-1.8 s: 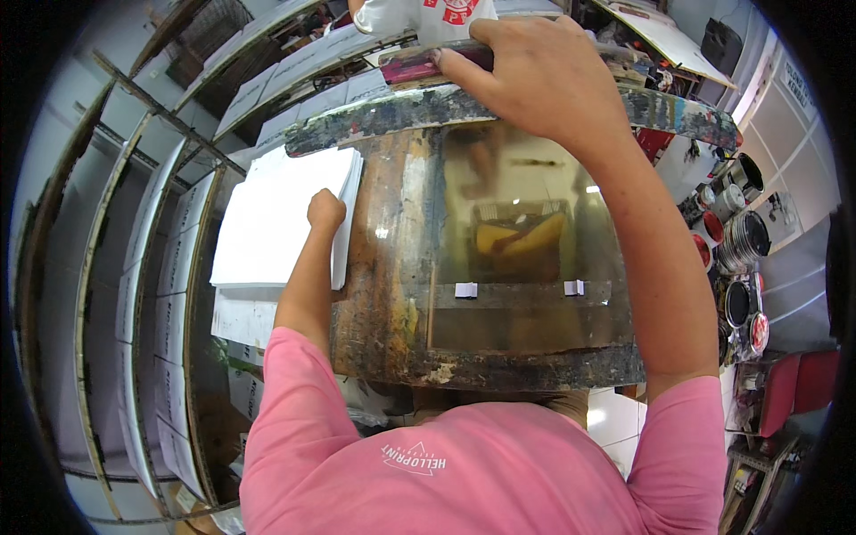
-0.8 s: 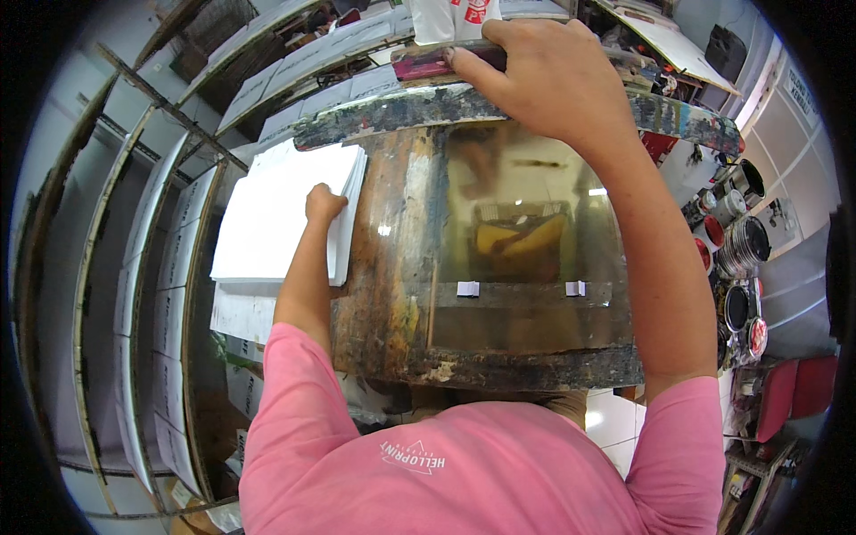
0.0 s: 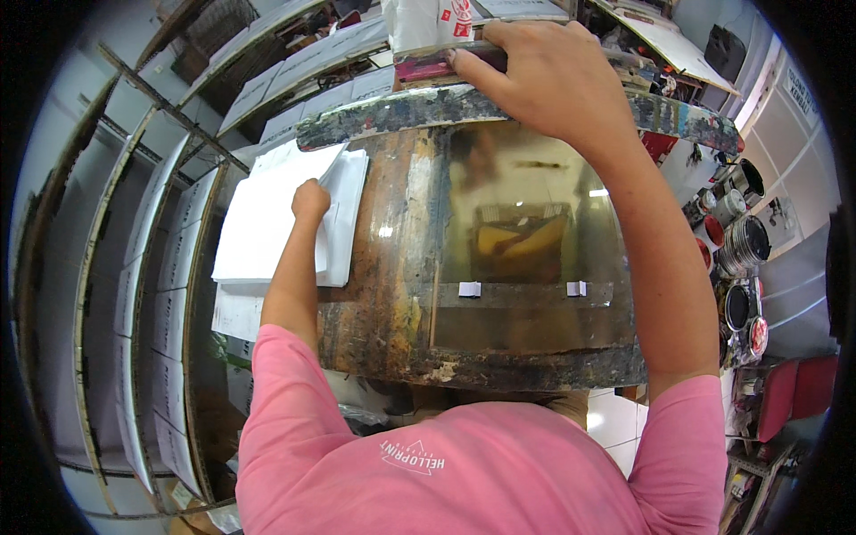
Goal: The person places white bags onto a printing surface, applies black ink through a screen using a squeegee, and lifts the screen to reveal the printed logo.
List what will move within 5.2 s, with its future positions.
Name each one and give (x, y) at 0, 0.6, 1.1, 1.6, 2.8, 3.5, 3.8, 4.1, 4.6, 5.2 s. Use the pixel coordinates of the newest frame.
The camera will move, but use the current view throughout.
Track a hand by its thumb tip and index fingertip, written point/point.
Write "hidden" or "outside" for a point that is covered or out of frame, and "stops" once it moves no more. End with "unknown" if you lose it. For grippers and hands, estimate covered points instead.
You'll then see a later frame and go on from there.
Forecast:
wooden squeegee: (514, 60) (507, 63) (515, 58) (513, 56) (501, 42) (506, 47) (493, 47) (503, 42) (507, 53) (499, 39)
screen printing frame: (516, 104) (511, 105) (521, 100) (524, 97) (508, 88) (515, 86) (507, 86) (514, 84) (510, 94) (518, 74)
bunch of white bags: (270, 217) (277, 220) (284, 213) (254, 214) (466, 209) (508, 212) (508, 211) (512, 213) (517, 215) (520, 223)
left hand: (319, 188)/(317, 189) (333, 201)/(319, 189) (345, 196)/(329, 187) (293, 163)/(292, 170) (558, 182)/(554, 158) (612, 195)/(607, 173) (612, 191)/(607, 178) (610, 187)/(606, 176) (554, 138)/(554, 124) (513, 140)/(509, 121)
right hand: (459, 59)/(490, 33) (435, 47)/(492, 55) (458, 56)/(493, 36) (464, 52)/(504, 48) (455, 37)/(510, 53) (464, 27)/(527, 71) (454, 32)/(512, 66) (452, 38)/(520, 52) (455, 37)/(508, 62) (458, 19)/(522, 66)

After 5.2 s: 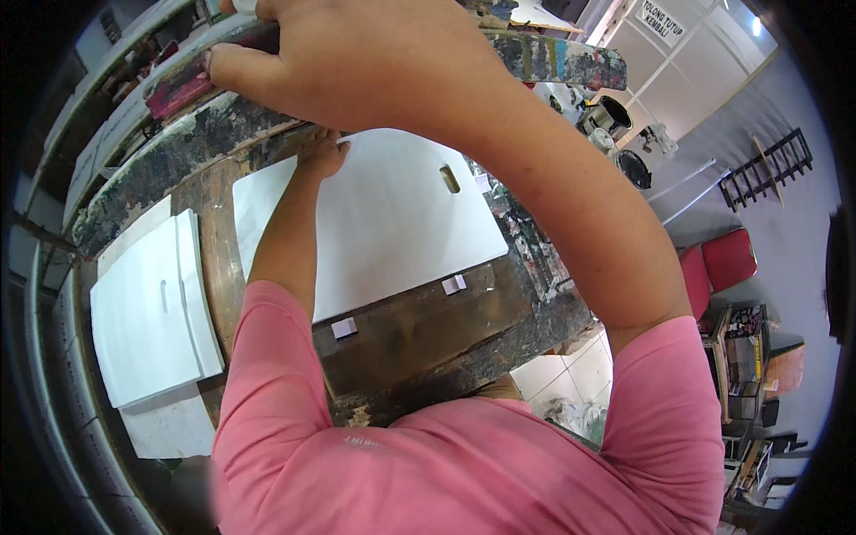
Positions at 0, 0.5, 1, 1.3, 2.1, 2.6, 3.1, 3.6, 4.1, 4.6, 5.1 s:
wooden squeegee: (288, 40) (279, 48) (211, 82) (323, 80) (313, 62) (331, 45) (205, 132) (246, 103) (289, 79) (361, 155) (394, 279)
screen printing frame: (321, 87) (317, 101) (346, 112) (393, 85) (385, 83) (389, 88) (321, 144) (276, 161) (311, 128) (350, 189) (355, 222)
bunch of white bags: (372, 225) (369, 223) (362, 223) (351, 232) (371, 211) (370, 213) (362, 224) (374, 222) (368, 222) (361, 295) hidden
left hand: (344, 140)/(335, 120) (347, 143)/(339, 125) (234, 217)/(214, 211) (254, 241)/(229, 250) (236, 221)/(232, 219) (238, 229)/(229, 217) (254, 233)/(247, 235) (265, 225)/(258, 222) (266, 237)/(242, 239) (188, 328)/(168, 270) (330, 367)/(272, 339)
right hand: (221, 31)/(327, 70) (238, 29)/(331, 77) (236, 29)/(343, 79) (229, 108)/(290, 80) (217, 115)/(244, 103) (224, 115)/(246, 102) (240, 76)/(325, 100) (242, 39)/(341, 67) (236, 66)/(318, 85) (293, 176)/(308, 95) (382, 297)/(381, 266)

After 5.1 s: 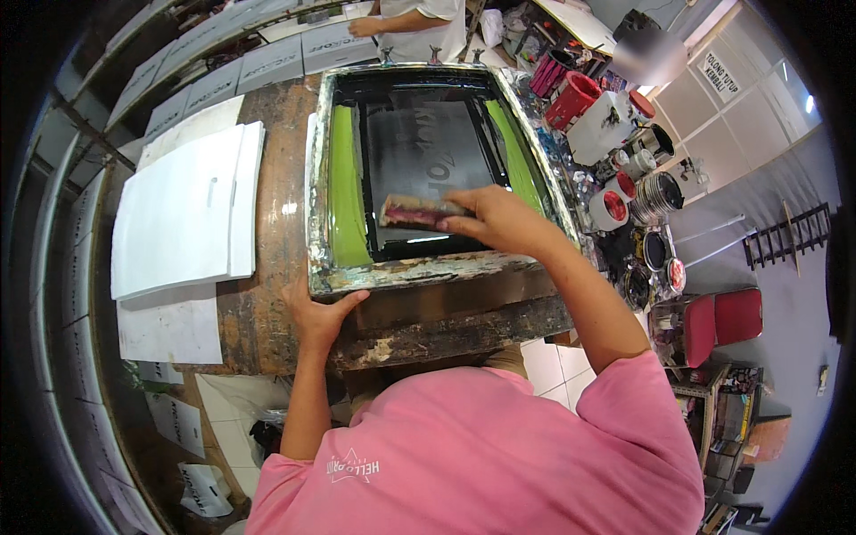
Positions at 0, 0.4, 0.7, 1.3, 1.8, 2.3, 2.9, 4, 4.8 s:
wooden squeegee: (457, 217) (453, 238) (439, 109) (415, 86) (436, 174) (451, 252) (424, 142) (457, 240) hidden
screen printing frame: (425, 167) (430, 170) (429, 166) (422, 176) (433, 172) (437, 166) (428, 176) (440, 168) (329, 86)
left hand: (364, 296)/(313, 257) (370, 308)/(315, 264) (371, 306)/(312, 268) (352, 321)/(366, 311) (336, 318)/(368, 305) (312, 301)/(365, 285) (314, 328)/(367, 304) (293, 311)/(360, 288) (401, 280)/(345, 238)
right hand: (444, 229)/(446, 205) (435, 251)/(435, 230) (422, 118)/(419, 100) (392, 93)/(399, 84) (412, 190)/(417, 172) (423, 266)/(435, 249) (403, 154)/(407, 137) (429, 254)/(444, 228) (441, 41)/(479, 70)

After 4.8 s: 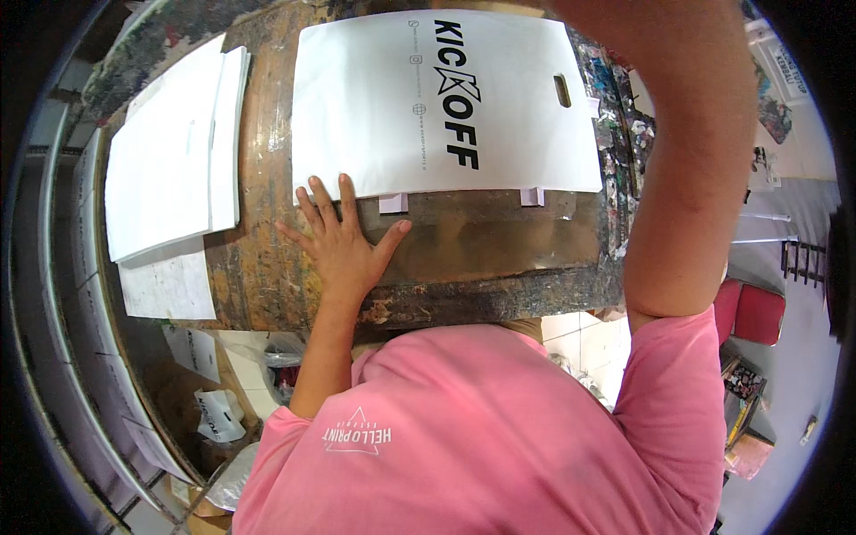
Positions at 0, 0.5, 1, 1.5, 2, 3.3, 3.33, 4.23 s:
wooden squeegee: hidden hidden outside outside (471, 200) (477, 141) (478, 160) outside
screen printing frame: (167, 33) (152, 51) outside outside (451, 95) (453, 85) (453, 88) outside
white bag with KICKOFF logo: (441, 104) (439, 114) (368, 111) (199, 183) (174, 168) stops
left hand: (407, 226)/(340, 175) (401, 181)/(345, 144) (222, 166)/(204, 148) (124, 197)/(102, 180) (285, 243)/(357, 222) (279, 272)/(341, 244) (279, 273)/(341, 244) (402, 206)/(339, 167)

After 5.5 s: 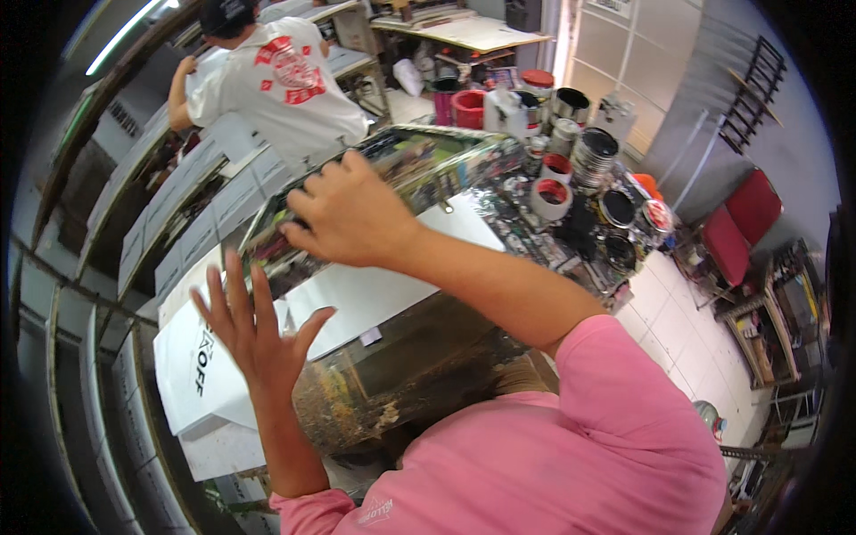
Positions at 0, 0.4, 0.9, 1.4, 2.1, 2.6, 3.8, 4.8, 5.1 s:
wooden squeegee: (334, 207) (391, 281) (401, 288) stops
screen printing frame: (381, 187) (397, 227) (384, 232) (363, 242) (336, 249) (335, 248) (339, 241) (339, 244) (346, 240)
small black rag: hidden hidden hidden (605, 206) (359, 296) (343, 242) (339, 213) (359, 290) (374, 222)
left hand: (326, 308)/(251, 260) (346, 328)/(319, 293) (357, 336)/(336, 298) (379, 342)/(356, 308) (374, 329)/(372, 311) (373, 328)/(372, 312) (369, 329)/(367, 313) (361, 327)/(358, 308) (381, 333)/(354, 303)
right hand: (291, 230)/(314, 207) (391, 288)/(385, 269) (615, 255)/(612, 247) (593, 214)/(590, 201) (371, 290)/(359, 290) (349, 231)/(340, 233) (342, 210)/(338, 212) (369, 288)/(367, 294) (394, 208)/(386, 201)

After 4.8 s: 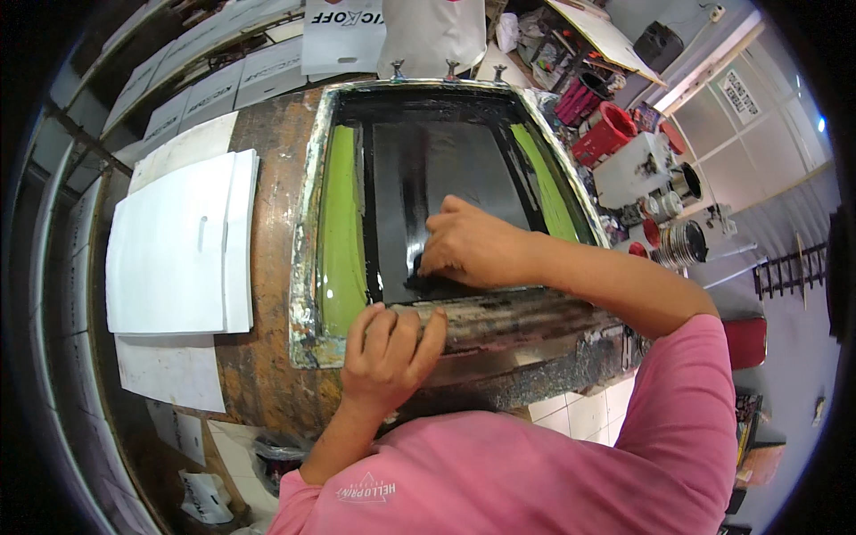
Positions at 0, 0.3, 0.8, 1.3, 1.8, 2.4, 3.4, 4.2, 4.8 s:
screen printing frame: (441, 214) (456, 217) (472, 218) (468, 216) (464, 216) (469, 202) (487, 205) (529, 224) (531, 214)
small black rag: (425, 272) (524, 233) hidden hidden hidden hidden hidden (656, 338) hidden
left hand: (424, 333)/(435, 314) (440, 344)/(435, 309) (451, 344)/(428, 303) (457, 346)/(423, 309) (460, 341)/(428, 302) (462, 337)/(430, 299) (440, 335)/(436, 283) (431, 311)/(413, 259) (449, 317)/(410, 260)
right hand: (441, 276)/(432, 281) (558, 234)/(555, 220) (436, 330)/(426, 314) (437, 283)/(428, 275) (439, 295)/(429, 285) (414, 204)/(409, 198) (430, 271)/(427, 256) (656, 340)/(664, 335) (619, 305)/(626, 291)

